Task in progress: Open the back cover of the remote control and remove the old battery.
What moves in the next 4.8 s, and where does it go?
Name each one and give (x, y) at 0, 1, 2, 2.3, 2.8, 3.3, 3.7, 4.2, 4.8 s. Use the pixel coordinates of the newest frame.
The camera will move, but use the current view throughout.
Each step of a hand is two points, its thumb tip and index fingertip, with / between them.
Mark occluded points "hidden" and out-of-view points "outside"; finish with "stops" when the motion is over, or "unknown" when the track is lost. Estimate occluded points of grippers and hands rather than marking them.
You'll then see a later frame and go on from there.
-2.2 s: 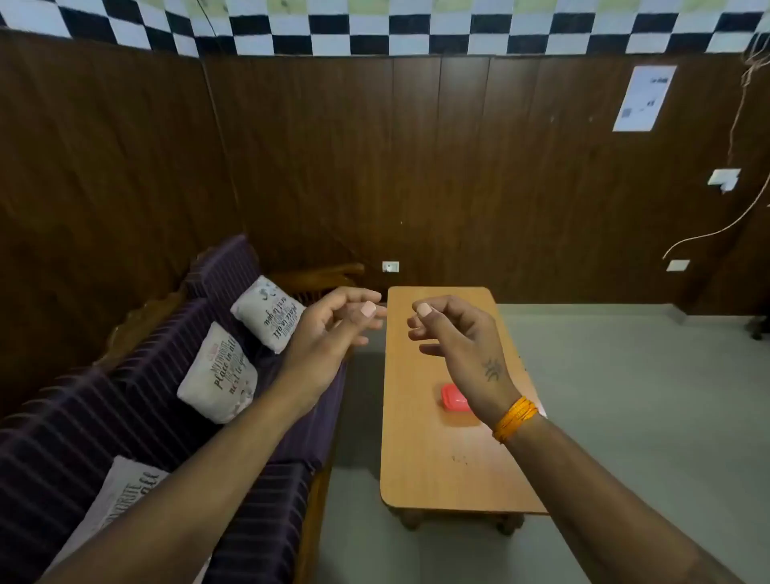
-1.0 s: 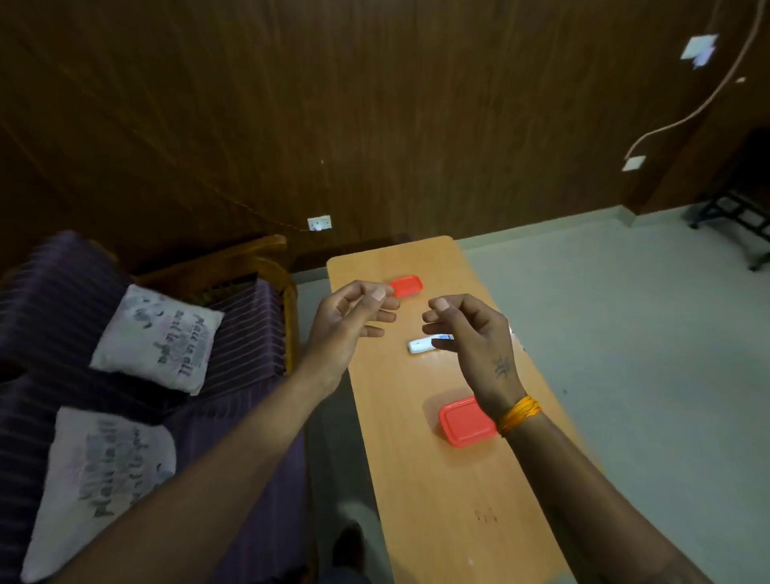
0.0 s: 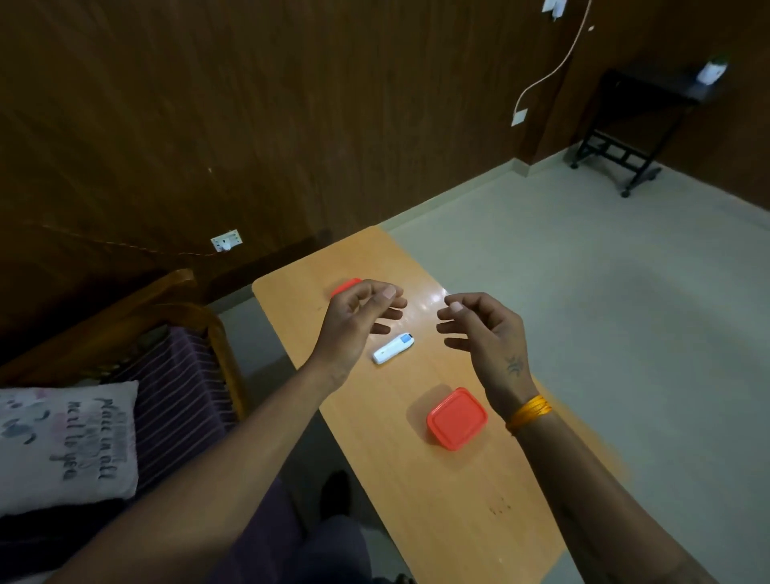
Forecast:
white remote control: (392, 349) (392, 349) (392, 349) (392, 349) (392, 349) (377, 354) (362, 360) (354, 368) (354, 364)
white battery cover: (381, 355) (381, 355) (381, 355) (381, 355) (381, 355) (364, 363) (342, 371) (329, 379) (326, 377)
left hand: (387, 289)/(396, 294) (387, 203)/(397, 217) (381, 275)/(381, 281) (381, 316)/(385, 317) (378, 344)/(388, 338) (363, 358)/(369, 359) (353, 356)/(355, 364) (346, 366)/(346, 372) (348, 359)/(352, 364)
right hand: (460, 306)/(447, 306) (427, 231)/(422, 230) (399, 313)/(395, 313) (398, 342)/(394, 341) (392, 351)/(390, 356) (369, 354)/(379, 360) (355, 365)/(353, 365) (347, 369)/(344, 374) (347, 370)/(352, 373)

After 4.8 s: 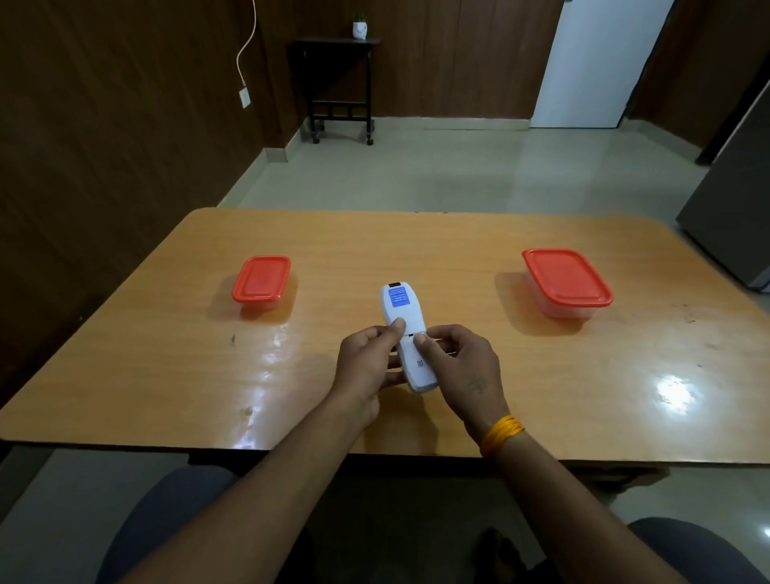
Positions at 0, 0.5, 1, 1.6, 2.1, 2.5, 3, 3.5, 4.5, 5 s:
white remote control: (407, 330) (399, 328) (400, 335) (403, 337) (397, 348) (398, 347) (402, 338) (403, 346) (396, 348) (396, 351)
white battery cover: (417, 365) (419, 348) (469, 341) stops
left hand: (401, 320)/(408, 329) (399, 325)/(400, 332) (400, 327)/(397, 334) (398, 334)/(402, 340) (392, 364)/(388, 348) (393, 363)/(394, 352) (403, 352)/(396, 356) (403, 354)/(398, 350) (387, 358)/(395, 348) (382, 358)/(387, 359)
right hand: (421, 332)/(425, 336) (408, 349)/(421, 338) (457, 347)/(480, 343) (416, 349)/(420, 349) (408, 351)/(406, 356) (416, 351)/(411, 352) (415, 354)/(409, 351) (417, 352)/(411, 348) (403, 359)/(396, 354) (406, 369)/(394, 361)

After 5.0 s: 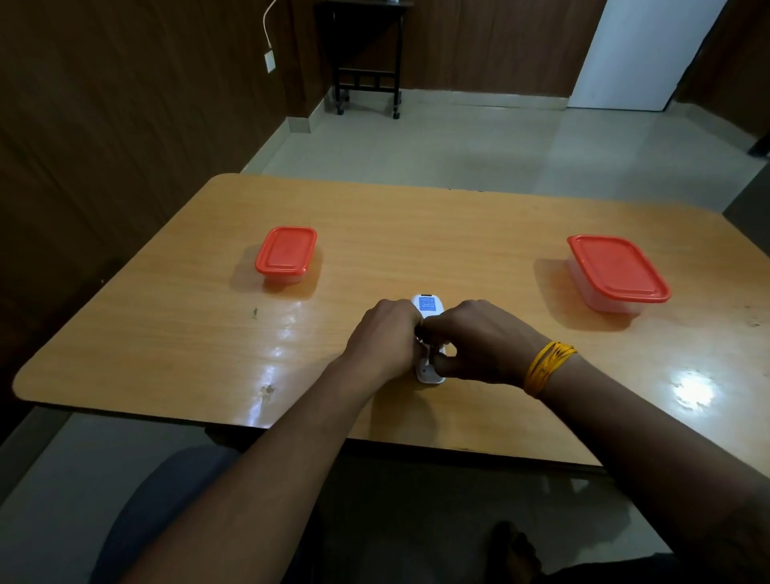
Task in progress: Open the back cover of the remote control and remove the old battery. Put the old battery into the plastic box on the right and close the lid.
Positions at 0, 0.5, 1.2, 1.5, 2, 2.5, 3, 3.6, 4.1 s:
white remote control: (428, 336) (429, 334) (450, 341) stops
red battery: hidden hidden (464, 330) (492, 341) (534, 358) (572, 373) stops
red battery: hidden hidden (494, 354) (586, 357) (589, 362) (597, 370) stops
large clear plastic box: (611, 291) (611, 291) (611, 291) (611, 291) (611, 291) (611, 291) (614, 288) (606, 280) (528, 324)
large red lid: (618, 267) (618, 267) (618, 267) (618, 267) (618, 267) (618, 267) (621, 266) (613, 267) (540, 303)
left hand: (413, 343)/(417, 344) (416, 346)/(422, 330) (470, 333)/(461, 328) (565, 364)/(554, 360) (577, 360)/(572, 360) (589, 332)/(573, 336) (610, 283)/(580, 272) (576, 291)/(565, 269) (533, 355)/(509, 266)
right hand: (439, 356)/(427, 347) (429, 361)/(436, 359) (498, 354)/(499, 357) (581, 359)/(594, 375) (588, 362)/(607, 372) (626, 338)/(627, 354) (652, 287)/(673, 298) (685, 282)/(675, 280) (601, 274)/(579, 273)

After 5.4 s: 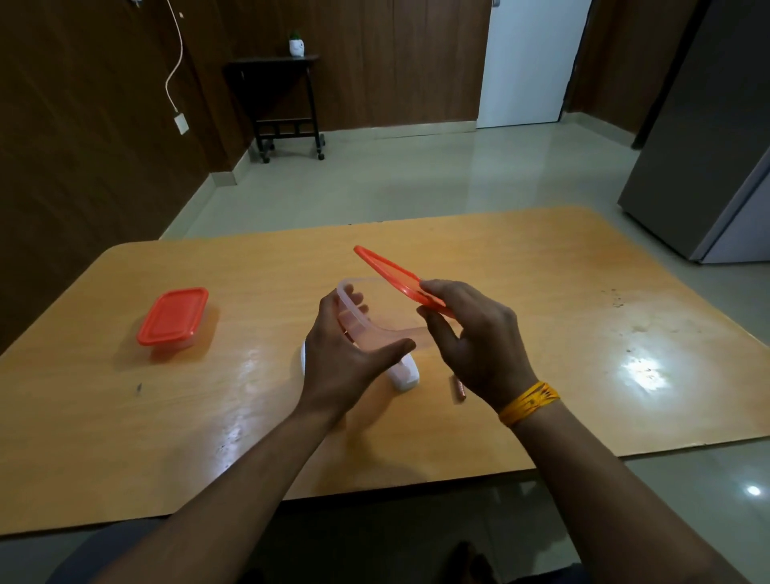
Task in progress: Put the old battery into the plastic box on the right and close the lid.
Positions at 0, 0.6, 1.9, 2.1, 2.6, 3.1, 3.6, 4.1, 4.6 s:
red battery: (460, 389) (460, 389) (460, 389) (461, 380) (465, 358) (459, 344) (453, 331) (448, 318) (448, 318)
red battery: (481, 378) (481, 378) (481, 378) (482, 377) (475, 340) (463, 304) (461, 320) stops
large clear plastic box: (383, 315) (429, 303) (463, 303) stops
large red lid: (403, 279) (519, 276) (532, 340) (559, 337) (559, 337) (559, 337) (559, 337) (540, 341) (560, 331)
left hand: (414, 342)/(354, 283) (456, 325)/(398, 283) (465, 337)/(453, 314) (472, 368)/(465, 372) (466, 362)/(454, 366) (448, 303)/(441, 305) (446, 298)/(441, 295) (523, 362)/(518, 331) (542, 358)/(521, 337)
right hand: (427, 307)/(427, 279) (556, 269)/(549, 272) (532, 333)/(529, 332) (480, 371)/(497, 370) (472, 342)/(496, 355) (459, 304)/(477, 317) (466, 302)/(481, 312) (556, 326)/(561, 317) (569, 330)/(573, 341)

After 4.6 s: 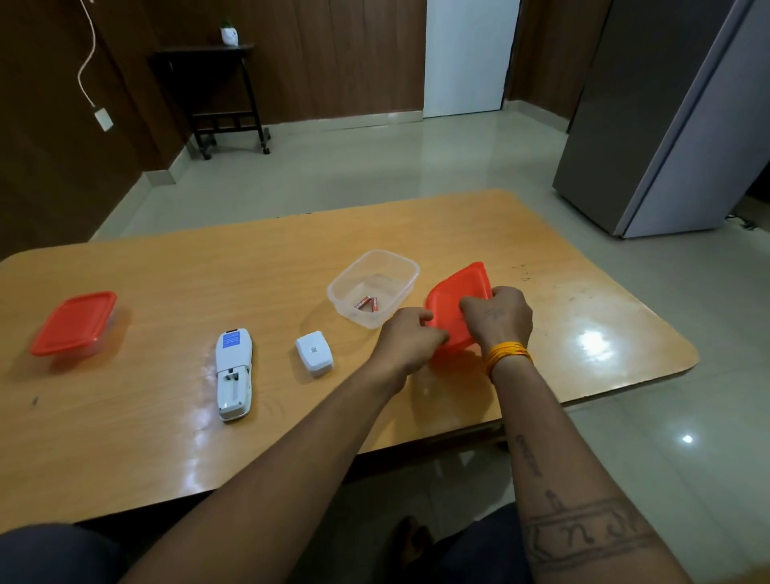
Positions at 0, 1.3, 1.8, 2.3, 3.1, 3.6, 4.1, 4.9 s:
large clear plastic box: (374, 288) (372, 300) (373, 301) (361, 275) (362, 306) (360, 321) (405, 306) (475, 240)
large red lid: (457, 306) (375, 280) (375, 281) (361, 264) (364, 297) (360, 313) (406, 297) (474, 220)
left hand: (444, 332)/(430, 315) (349, 263)/(344, 268) (351, 262)/(340, 276) (322, 243)/(319, 267) (335, 269)/(341, 311) (325, 243)/(332, 298) (358, 300)/(355, 311) (457, 223)/(456, 229)
right hand: (469, 305)/(474, 314) (397, 281)/(413, 279) (396, 281)/(409, 283) (373, 271)/(394, 260) (401, 243)/(384, 300) (389, 250)/(380, 301) (442, 248)/(442, 281) (501, 213)/(500, 221)

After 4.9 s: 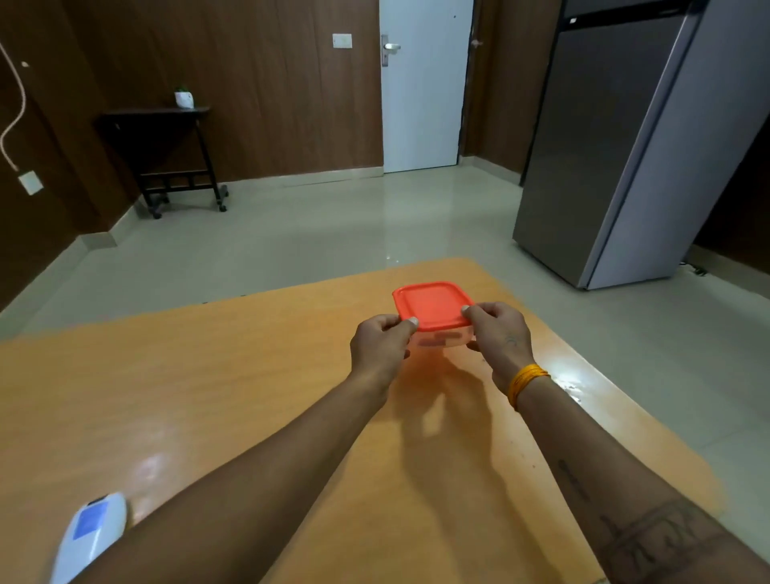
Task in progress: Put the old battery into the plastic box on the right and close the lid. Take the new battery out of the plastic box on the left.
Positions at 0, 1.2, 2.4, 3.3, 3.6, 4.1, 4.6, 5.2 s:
large clear plastic box: (437, 330) (460, 271) stops
large red lid: (434, 305) (459, 253) stops
left hand: (413, 318)/(413, 324) (445, 269)/(432, 265) outside outside outside outside outside outside
right hand: (464, 304)/(464, 310) (508, 280)/(507, 272) outside outside outside outside outside outside

